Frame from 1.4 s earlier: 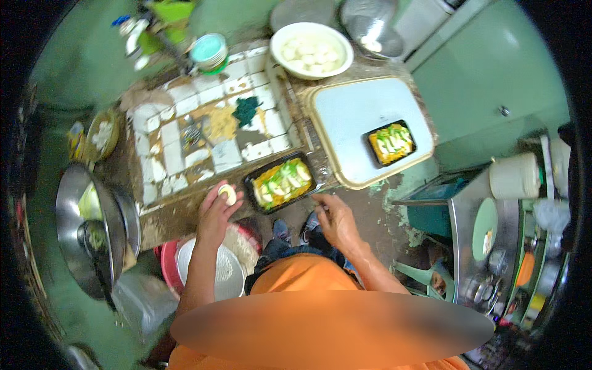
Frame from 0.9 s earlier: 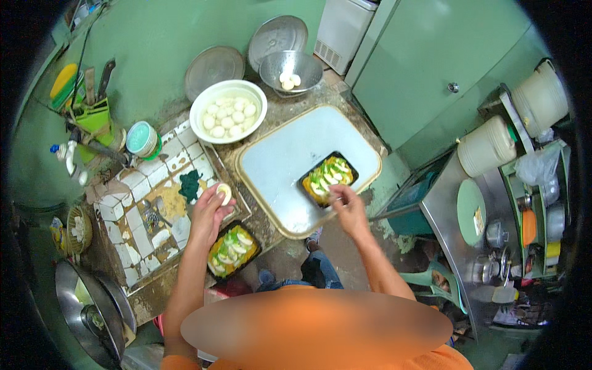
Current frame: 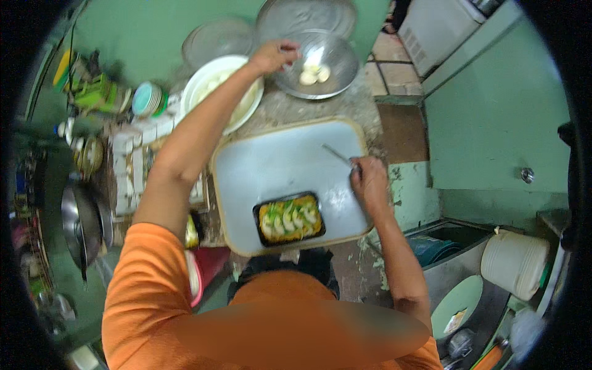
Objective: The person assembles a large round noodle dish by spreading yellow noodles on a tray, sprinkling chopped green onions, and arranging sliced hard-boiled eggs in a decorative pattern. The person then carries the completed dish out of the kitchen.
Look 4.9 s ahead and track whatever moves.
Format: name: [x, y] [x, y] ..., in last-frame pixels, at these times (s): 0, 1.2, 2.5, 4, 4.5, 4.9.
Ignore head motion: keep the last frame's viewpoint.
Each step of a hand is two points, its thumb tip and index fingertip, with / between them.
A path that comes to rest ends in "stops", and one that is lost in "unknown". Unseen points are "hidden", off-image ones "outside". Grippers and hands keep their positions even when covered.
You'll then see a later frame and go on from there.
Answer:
black tray of noodles with egg: [192, 229] [184, 227] [182, 226] [438, 17] outside hidden
black tray of noodles with egg: [290, 219] [302, 209] [302, 211] [467, 45] [455, 12] hidden
small knife with pale handle: [340, 156] [347, 168] stops
left hand: [299, 55]/[296, 51] [170, 221]/[174, 223] [153, 226]/[169, 215] [406, 3]/[417, 9] [424, 3]/[415, 12] [397, 170]/[398, 163]
right hand: [357, 172]/[355, 162] [342, 184]/[346, 187] [337, 187]/[326, 187] [487, 55]/[477, 53] [477, 32]/[467, 31] [452, 71]/[443, 69]

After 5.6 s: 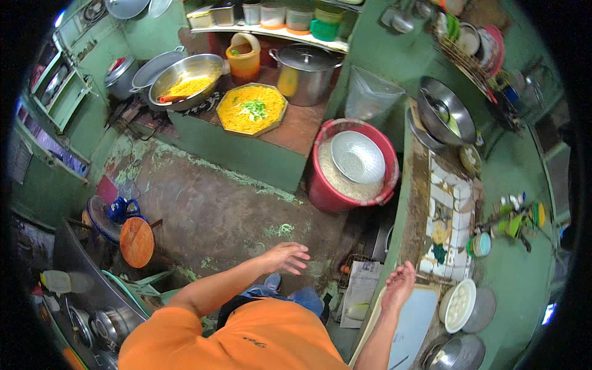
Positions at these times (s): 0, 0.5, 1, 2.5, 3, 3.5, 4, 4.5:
small knife with pale handle: outside outside outside outside outside outside [335, 296] [285, 226]
large octagonal tray of yellow noodles: [252, 109] [252, 109] [248, 101] [261, 145] [266, 120] [276, 117] [282, 110] [285, 111]
chopped green onions: [253, 110] [253, 110] [253, 110] [255, 143] [248, 109] [259, 103] [272, 101] [272, 101]
left hand: [304, 248]/[306, 250] [234, 192]/[245, 200] [222, 143]/[234, 154] [219, 128]/[230, 135] [243, 88]/[256, 101] [251, 71]/[258, 93] [265, 65]/[274, 78] [268, 61]/[272, 70]
right hand: [407, 270]/[408, 263] [336, 167]/[331, 168] [285, 101]/[284, 105] [296, 133]/[295, 140] [299, 125]/[304, 139] [312, 137]/[318, 148] [305, 170]/[314, 175] [248, 123]/[255, 124]

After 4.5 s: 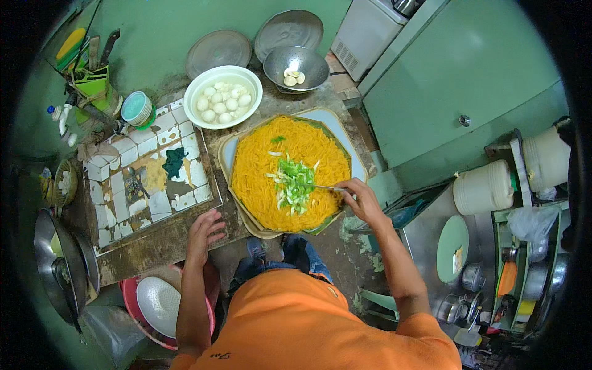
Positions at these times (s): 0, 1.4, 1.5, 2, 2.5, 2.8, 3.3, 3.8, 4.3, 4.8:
small knife with pale handle: [331, 189] [316, 173] [305, 189] [272, 189] [316, 186] [277, 179] [264, 194] [272, 189] [274, 202] [313, 196]
chopped green onions: [294, 183] [293, 169] [292, 170] [283, 168] [286, 169] [286, 167] [279, 168] stops
left hand: [209, 215]/[214, 210] [194, 193]/[201, 189] [194, 195]/[202, 191] [198, 191]/[206, 188] [200, 187]/[208, 184] [198, 191]/[206, 188] [190, 197]/[199, 194] [194, 195]/[202, 191] [199, 198]/[207, 195] [200, 193]/[209, 190]
right hand: [344, 191]/[340, 185] [329, 202]/[331, 194] [313, 219]/[316, 210] [291, 225]/[289, 210] [328, 216]/[328, 204] [295, 212]/[295, 197] [294, 224]/[289, 208] [313, 218]/[306, 207] [306, 230]/[300, 217] [332, 222]/[331, 210]

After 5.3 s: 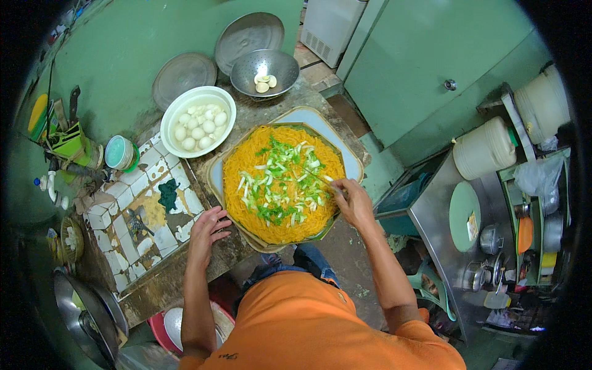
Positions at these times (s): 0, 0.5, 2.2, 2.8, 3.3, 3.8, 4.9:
small knife with pale handle: [324, 181] [319, 165] [326, 175] [317, 152] [346, 202] [335, 202] [363, 169]
hard-boiled egg half: [264, 80] [264, 80] [264, 80] [264, 80] [264, 80] [264, 80] [265, 68]
left hand: [215, 214]/[220, 208] [232, 206]/[236, 200] [225, 219]/[231, 213] [214, 231]/[218, 223] [220, 227]/[226, 219] [228, 200]/[231, 195] [268, 71]/[268, 69]
right hand: [339, 197]/[336, 188] [330, 180]/[328, 170] [338, 189]/[335, 177] [326, 157]/[320, 148] [358, 212]/[349, 202] [349, 208]/[339, 201] [370, 176]/[368, 172]

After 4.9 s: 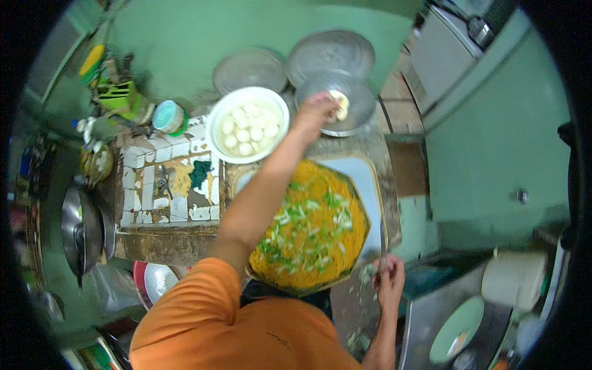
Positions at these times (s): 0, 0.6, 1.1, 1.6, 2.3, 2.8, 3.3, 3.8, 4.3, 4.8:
small knife with pale handle: [383, 254] [342, 270] [294, 292] [293, 300] [306, 289] [306, 288] [297, 298] [292, 297] [305, 289] [294, 298]
hard-boiled egg half: [337, 98] [242, 238] [274, 258] [287, 270] [280, 276] [280, 276] [283, 268] [288, 265] [293, 268] [287, 272]
left hand: [338, 103]/[340, 100] [236, 241]/[245, 229] [269, 260]/[278, 248] [286, 275]/[293, 262] [277, 280]/[282, 271] [278, 278]/[286, 267] [280, 270]/[286, 260] [285, 268]/[291, 259] [293, 270]/[299, 263] [286, 273]/[293, 267]
right hand: [384, 265]/[386, 259] [335, 292]/[341, 282] [293, 306]/[298, 296] [294, 314]/[297, 305] [307, 312]/[308, 302] [305, 313]/[308, 302] [297, 315]/[300, 304] [294, 314]/[296, 304] [307, 304]/[308, 295] [296, 312]/[298, 302]

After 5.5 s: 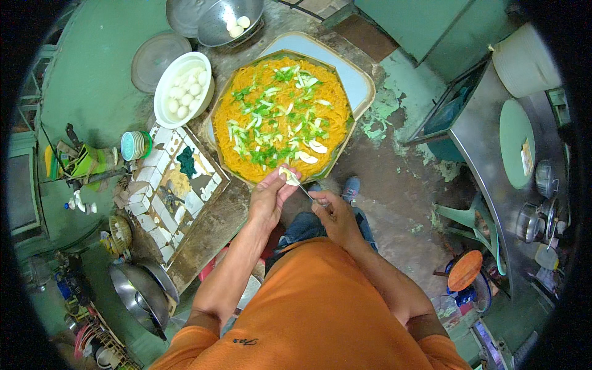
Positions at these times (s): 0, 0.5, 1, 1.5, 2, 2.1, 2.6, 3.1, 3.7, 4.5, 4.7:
small knife with pale handle: [306, 192] [293, 198] [281, 188] [272, 195] [323, 174] [328, 169] [350, 156] [323, 170] [318, 191] [348, 143] [377, 142]
hard-boiled egg half: [289, 176] [279, 178] [268, 171] [254, 175] hidden hidden hidden hidden hidden hidden hidden
left hand: [283, 174]/[287, 166] [273, 175]/[278, 168] [263, 172]/[267, 164] [250, 176]/[254, 171] [275, 174]/[270, 164] [286, 174]/[287, 165] [284, 174]/[292, 165] [238, 160]/[237, 147] [244, 174]/[244, 164] [221, 37]/[220, 32] [240, 38]/[238, 32]
right hand: [316, 205]/[315, 193] [299, 212]/[297, 202] [290, 207]/[287, 197] [280, 201]/[274, 195] [334, 188]/[327, 180] [340, 183]/[333, 175] [364, 172]/[354, 163] [338, 188]/[334, 176] [334, 205]/[328, 193] [361, 164]/[358, 154] [386, 165]/[385, 155]

